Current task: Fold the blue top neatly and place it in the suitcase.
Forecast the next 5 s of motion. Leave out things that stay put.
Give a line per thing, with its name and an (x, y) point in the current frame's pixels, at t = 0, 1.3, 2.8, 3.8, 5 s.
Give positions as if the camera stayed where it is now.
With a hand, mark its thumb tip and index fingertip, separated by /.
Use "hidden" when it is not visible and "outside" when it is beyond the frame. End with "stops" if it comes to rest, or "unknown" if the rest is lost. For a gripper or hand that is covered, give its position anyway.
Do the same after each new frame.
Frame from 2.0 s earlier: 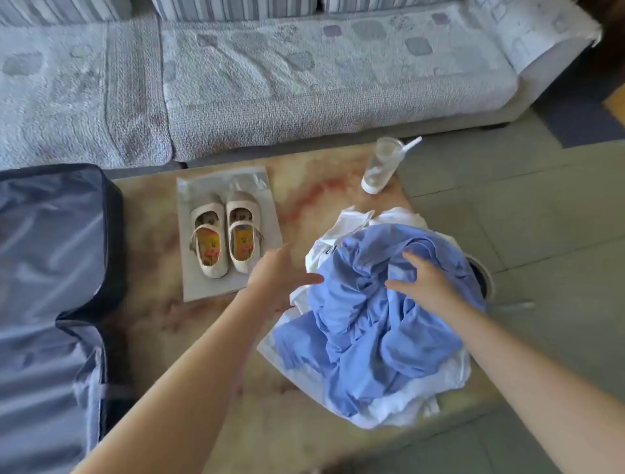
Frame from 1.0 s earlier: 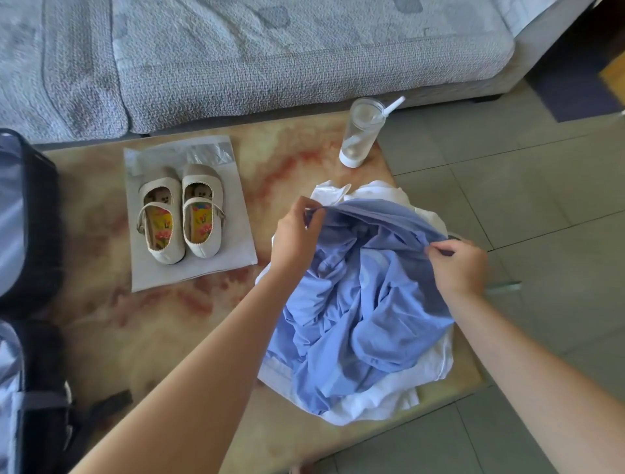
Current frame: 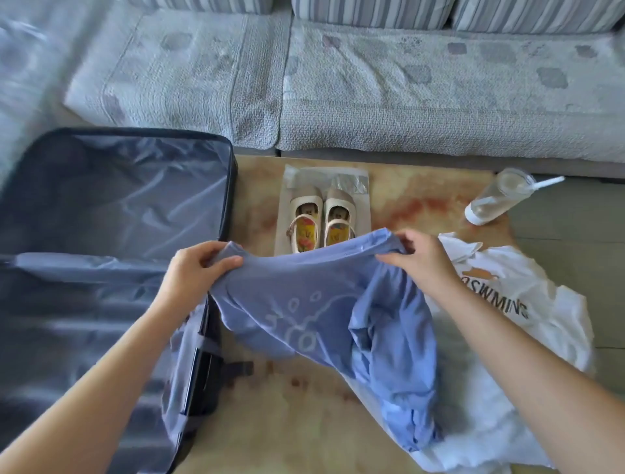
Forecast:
blue T-shirt with bear print: (347, 313) (319, 308) (302, 308) (327, 318) (338, 322)
left hand: (241, 258)/(240, 253) (280, 341)/(272, 332) (182, 330)/(206, 309) (306, 350)/(296, 347) (306, 338)/(310, 348)
right hand: (376, 257)/(381, 246) (327, 343)/(332, 324) (301, 329)/(307, 314) (446, 288)/(452, 282) (411, 338)/(407, 332)

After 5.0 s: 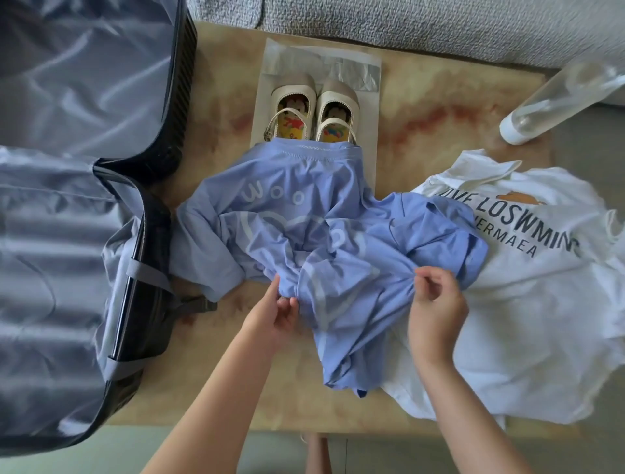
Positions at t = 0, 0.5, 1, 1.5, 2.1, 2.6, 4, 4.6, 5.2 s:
blue T-shirt with bear print: (327, 254) (319, 251) (306, 253) (297, 252) (298, 257) (299, 259) (293, 292) stops
left hand: (284, 272)/(288, 283) (267, 273)/(274, 275) (250, 281)/(233, 283) (227, 287)/(204, 261) (235, 338)/(224, 288) (221, 322)/(213, 282) (235, 460)/(223, 464) (240, 329)/(251, 300) (238, 330)/(255, 294)
right hand: (421, 277)/(417, 269) (342, 315)/(357, 315) (312, 314)/(338, 296) (359, 308)/(354, 296) (326, 329)/(369, 308) (327, 336)/(329, 322) (359, 437)/(361, 440) (371, 320)/(382, 311) (374, 304)/(377, 291)

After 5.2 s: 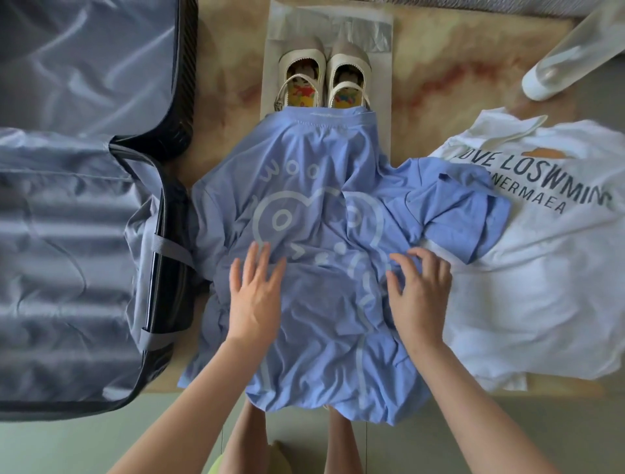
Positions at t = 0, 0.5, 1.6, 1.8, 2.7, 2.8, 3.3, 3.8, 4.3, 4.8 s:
blue T-shirt with bear print: (317, 264) (315, 260) (324, 247) (319, 248) (322, 247) (326, 244) (346, 246) (357, 251) (333, 256) (339, 256)
left hand: (262, 302)/(276, 266) (293, 281)/(279, 246) (330, 249)/(323, 210) (331, 242)/(320, 204) (429, 204)/(422, 196) (428, 201)/(425, 197) (462, 158)/(455, 162) (474, 175)/(475, 170) (337, 317)/(329, 289) (270, 308)/(268, 308)
right hand: (395, 272)/(398, 258) (438, 203)/(432, 209) (474, 100)/(472, 105) (440, 129)/(439, 117) (404, 281)/(395, 284) (398, 277)/(395, 287) (412, 296)/(420, 293) (465, 312)/(463, 306) (435, 312)/(435, 320) (474, 324)/(464, 324)

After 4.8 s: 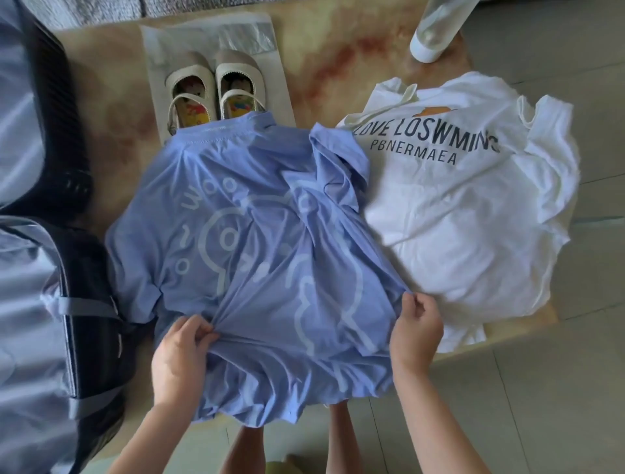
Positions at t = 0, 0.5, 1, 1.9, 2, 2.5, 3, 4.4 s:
blue T-shirt with bear print: (269, 264) (257, 262) (253, 260) (258, 261) (258, 262) (255, 262) (256, 261) (268, 257)
left hand: (213, 335)/(209, 336) (217, 339)/(212, 317) (325, 314)/(341, 295) (307, 382)/(301, 357) (297, 380)/(295, 368) (241, 366)/(244, 360) (241, 351)/(259, 336) (395, 226)/(392, 229)
right hand: (412, 294)/(404, 296) (386, 295)/(386, 299) (363, 364)/(371, 352) (390, 356)/(389, 350) (391, 336)/(390, 327) (396, 315)/(393, 313) (372, 351)/(377, 351) (410, 399)/(411, 399)

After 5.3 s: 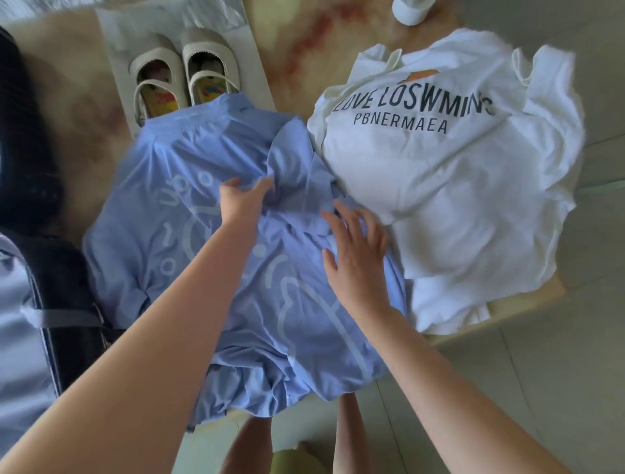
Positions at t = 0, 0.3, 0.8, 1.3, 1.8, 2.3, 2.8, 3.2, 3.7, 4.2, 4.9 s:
blue T-shirt with bear print: (249, 259) (246, 255) (249, 247) (247, 243) (251, 242) (255, 242) (256, 245) (259, 241) (260, 245) stops
left hand: (272, 177)/(263, 177) (283, 133)/(287, 141) (291, 90)/(294, 87) (333, 135)/(331, 137) (355, 134)/(348, 128) (409, 133)/(410, 116) (428, 151)/(409, 141) (423, 128)/(422, 140) (447, 181)/(441, 173) (438, 151)/(433, 153) (464, 177)/(452, 183)
right hand: (330, 249)/(330, 214) (278, 214)/(306, 160) (396, 92)/(384, 78) (398, 99)/(379, 57) (362, 40)/(354, 48) (447, 50)/(414, 55) (415, 68)/(433, 68) (477, 32)/(452, 31) (452, 51)/(417, 53) (411, 87)/(458, 87) (464, 75)/(488, 31)

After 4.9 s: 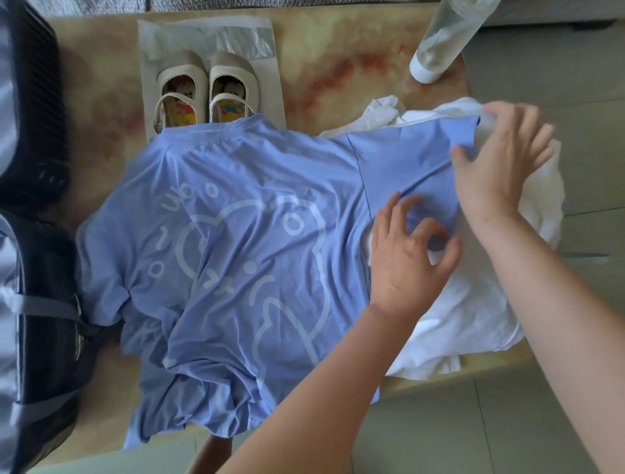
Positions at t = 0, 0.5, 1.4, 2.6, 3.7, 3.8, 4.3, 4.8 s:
blue T-shirt with bear print: (249, 269) (247, 268) (246, 267) (235, 255) (246, 261) (247, 261) (233, 261) (204, 260)
left hand: (449, 236)/(438, 238) (384, 228)/(377, 192) (148, 153)/(152, 137) (109, 118)/(93, 106) (85, 210)/(80, 203) (90, 207)/(94, 206) (97, 190)/(102, 201) (39, 177)/(38, 145)
right hand: (462, 143)/(487, 110) (407, 173)/(421, 132) (258, 139)/(254, 122) (265, 87)/(271, 81) (105, 300)/(125, 278) (113, 287)/(123, 279) (150, 252)/(142, 263) (103, 245)/(95, 237)

